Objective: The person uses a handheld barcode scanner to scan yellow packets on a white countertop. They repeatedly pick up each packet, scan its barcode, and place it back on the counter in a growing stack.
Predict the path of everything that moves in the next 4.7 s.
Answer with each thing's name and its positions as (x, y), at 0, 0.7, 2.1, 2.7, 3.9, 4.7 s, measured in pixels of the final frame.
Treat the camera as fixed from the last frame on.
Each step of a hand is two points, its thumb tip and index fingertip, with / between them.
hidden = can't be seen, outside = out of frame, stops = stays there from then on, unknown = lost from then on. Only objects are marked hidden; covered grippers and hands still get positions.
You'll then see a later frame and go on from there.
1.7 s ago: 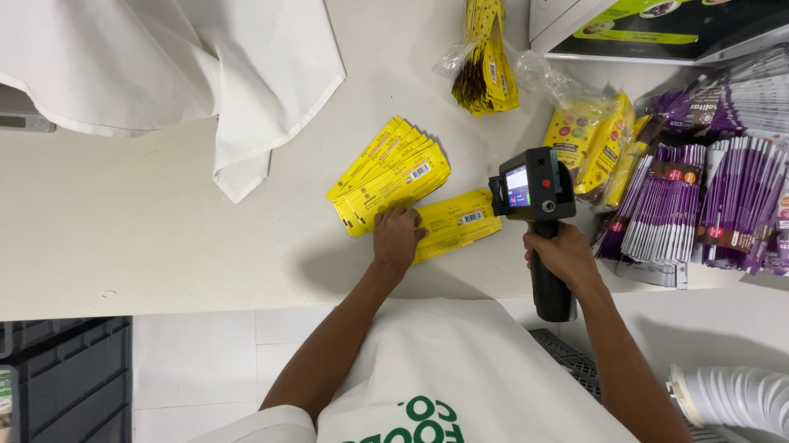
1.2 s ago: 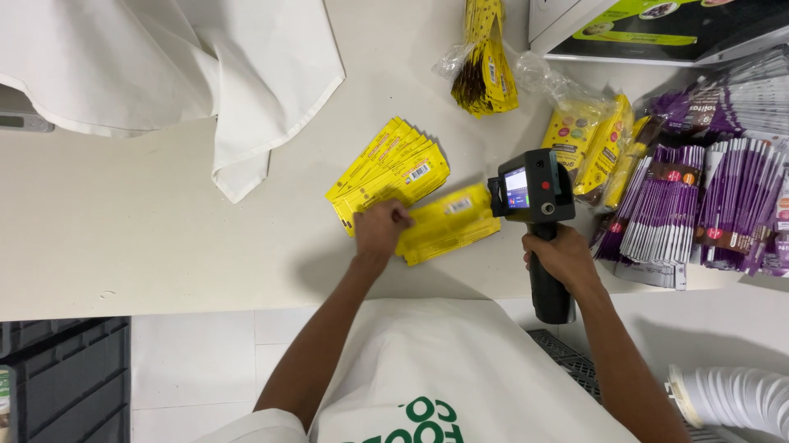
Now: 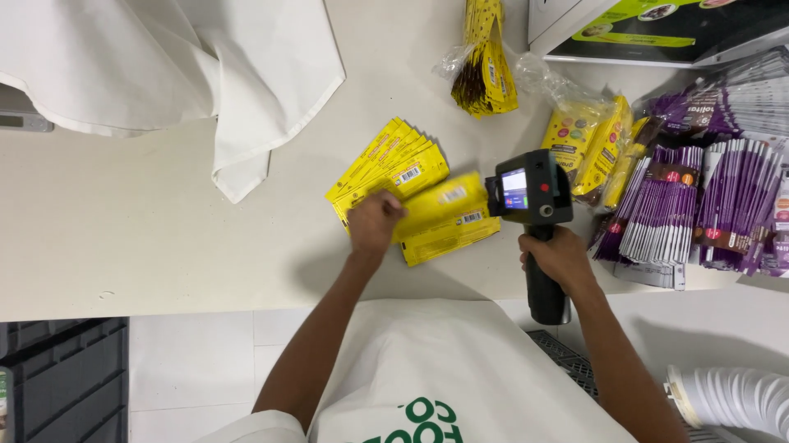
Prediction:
black handheld scanner: (538, 215) (509, 217) (503, 219) (536, 207) (538, 210) (510, 213)
yellow packet: (434, 206) (395, 188) hidden hidden hidden hidden
yellow packet: hidden (447, 227) (400, 182) (398, 182) hidden hidden
yellow packet: hidden hidden (445, 228) (439, 215) (402, 182) hidden
yellow packet: hidden hidden hidden hidden (445, 218) (395, 192)
left hand: (402, 212)/(397, 209) (426, 228)/(420, 225) (419, 218)/(413, 206) (418, 217)/(412, 210) (419, 216)/(416, 214) (422, 227)/(418, 222)
right hand: (514, 239)/(526, 254) (494, 242)/(508, 249) (487, 248)/(500, 257) (518, 234)/(528, 248) (517, 235)/(529, 251) (497, 242)/(508, 247)

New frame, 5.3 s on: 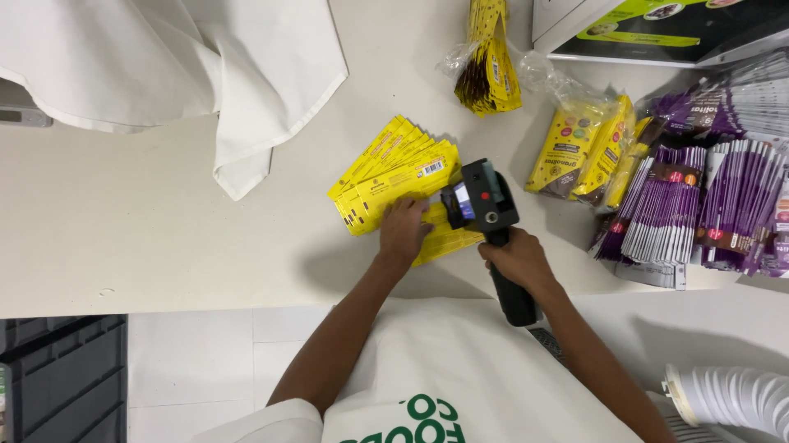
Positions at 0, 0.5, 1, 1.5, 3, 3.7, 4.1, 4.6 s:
black handheld scanner: (491, 221) (541, 209) (487, 227) (525, 210) (534, 220) (535, 244) (520, 242) (483, 237)
yellow packet: hidden hidden hidden hidden (450, 228) (448, 230) (396, 194) (397, 197)
left hand: (432, 227)/(428, 212) (428, 221)/(425, 220) (428, 228)/(420, 215) (422, 222)/(418, 220) (424, 233)/(420, 230) (421, 234)/(418, 234) (379, 208)/(366, 189) (429, 240)/(424, 230)
right hand: (479, 251)/(490, 256) (518, 237)/(530, 246) (477, 256)/(487, 259) (508, 238)/(519, 248) (515, 251)/(531, 259) (509, 270)/(522, 281) (499, 268)/(512, 282) (474, 266)/(485, 268)

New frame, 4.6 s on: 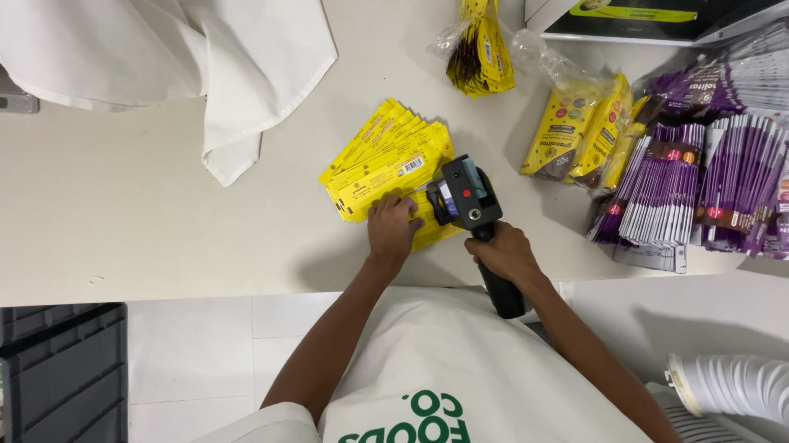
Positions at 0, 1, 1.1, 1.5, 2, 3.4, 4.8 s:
black handheld scanner: (475, 217) (538, 205) (539, 205) (546, 203) (549, 198) (506, 200) (492, 204)
yellow packet: (429, 219) (444, 212) (444, 212) (454, 211) (465, 205) (390, 170) hidden
left hand: (422, 223)/(416, 213) (427, 232)/(425, 224) (428, 231)/(425, 222) (459, 217)/(456, 197) (481, 218)/(471, 209) (419, 207)/(415, 203) (421, 204)/(413, 186)
right hand: (466, 246)/(478, 248) (515, 235)/(528, 246) (516, 236)/(529, 246) (520, 232)/(533, 241) (522, 225)/(535, 240) (492, 228)/(505, 236) (476, 233)/(490, 243)

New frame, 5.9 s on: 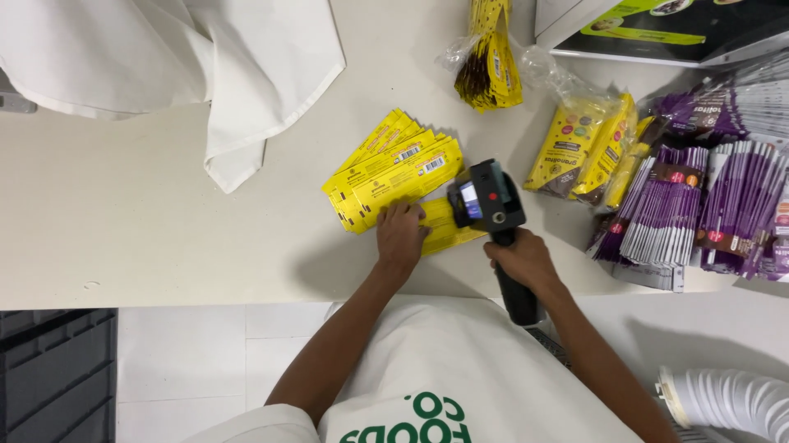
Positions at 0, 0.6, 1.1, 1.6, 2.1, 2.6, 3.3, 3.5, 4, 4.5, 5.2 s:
black handheld scanner: (497, 221) (497, 222) (528, 218) (488, 225) (542, 215) (509, 223) (516, 220) (524, 218) (508, 222) (485, 226) (487, 226)
yellow packet: (441, 224) (400, 183) (399, 183) hidden hidden hidden hidden hidden hidden hidden hidden
yellow packet: hidden (439, 227) (440, 216) (396, 188) hidden hidden hidden hidden hidden hidden hidden
yellow packet: hidden hidden hidden hidden (447, 224) (406, 181) (403, 182) hidden hidden hidden hidden
yellow packet: hidden hidden hidden hidden hidden (443, 226) (443, 226) (411, 181) (402, 181) hidden hidden
left hand: (429, 229)/(423, 220) (423, 218)/(416, 203) (414, 215)/(413, 207) (428, 232)/(421, 221) (426, 229)/(422, 223) (413, 213)/(406, 201) (424, 228)/(419, 225) (401, 204)/(392, 197) (426, 231)/(420, 227) (428, 233)/(420, 221) (429, 233)/(421, 219)
right hand: (484, 250)/(495, 256) (482, 250)/(494, 260) (507, 244)/(518, 257) (477, 254)/(489, 259) (520, 242)/(532, 255) (493, 252)/(505, 264) (502, 246)/(512, 258) (506, 244)/(516, 258) (495, 249)/(506, 257) (475, 256)/(488, 264) (477, 255)/(489, 266)

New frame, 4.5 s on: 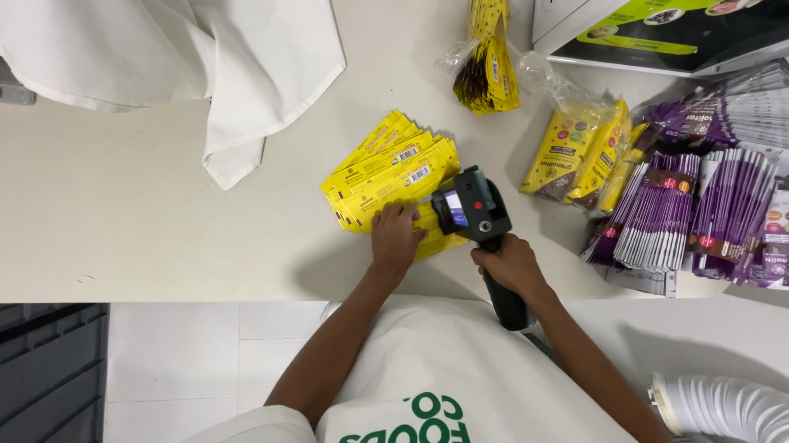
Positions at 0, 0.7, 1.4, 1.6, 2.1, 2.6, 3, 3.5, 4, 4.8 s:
black handheld scanner: (482, 226) (484, 226) (543, 218) (523, 223) (498, 224) (481, 231) (524, 221) (501, 225) (483, 232) (484, 232)
yellow packet: hidden hidden (443, 224) (411, 183) (408, 189) hidden hidden hidden hidden hidden
yellow packet: hidden hidden hidden hidden hidden (430, 229) (423, 197) (409, 190) hidden hidden
left hand: (426, 233)/(418, 221) (427, 233)/(419, 218) (421, 225)/(417, 221) (395, 201)/(387, 190) (423, 230)/(419, 225) (427, 235)/(419, 224) (406, 210)/(398, 199) (425, 231)/(420, 226) stops
right hand: (472, 255)/(484, 264) (474, 255)/(485, 266) (517, 240)/(530, 258) (502, 249)/(514, 267) (487, 252)/(497, 261) (472, 259)/(482, 269) (504, 246)/(513, 260) (492, 252)/(501, 262) (476, 260)/(486, 269) (475, 260)/(487, 271)

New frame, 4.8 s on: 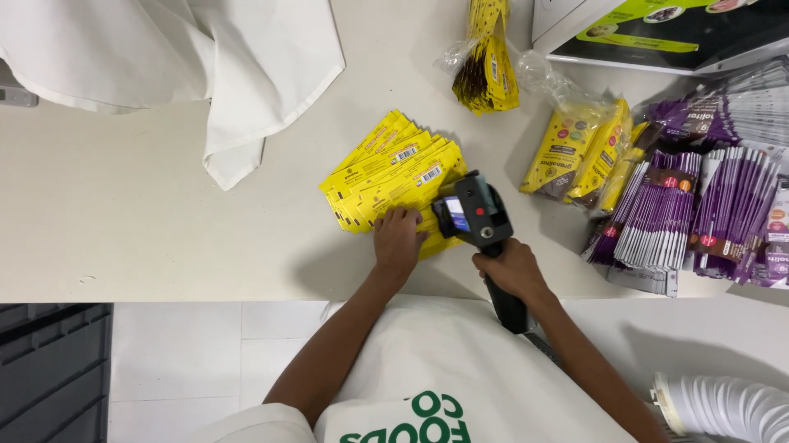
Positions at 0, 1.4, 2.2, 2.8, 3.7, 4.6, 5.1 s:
black handheld scanner: (483, 231) (483, 233) (480, 225) (529, 213) (535, 206) (536, 210) (527, 217)
yellow packet: hidden hidden (430, 227) (410, 186) (384, 173) hidden hidden
yellow packet: hidden hidden hidden (442, 224) (436, 210) (391, 176) hidden
yellow packet: hidden hidden hidden hidden hidden (444, 221) (407, 181)
left hand: (427, 234)/(420, 222) (426, 231)/(419, 224) (423, 229)/(417, 218) (390, 200)/(385, 196) (404, 214)/(397, 209) (423, 227)/(417, 215) (391, 199)/(387, 187)
right hand: (474, 260)/(486, 271) (476, 261)/(487, 268) (471, 254)/(481, 259) (507, 241)/(519, 255) (510, 232)/(523, 247) (513, 237)/(524, 250) (504, 239)/(518, 257)

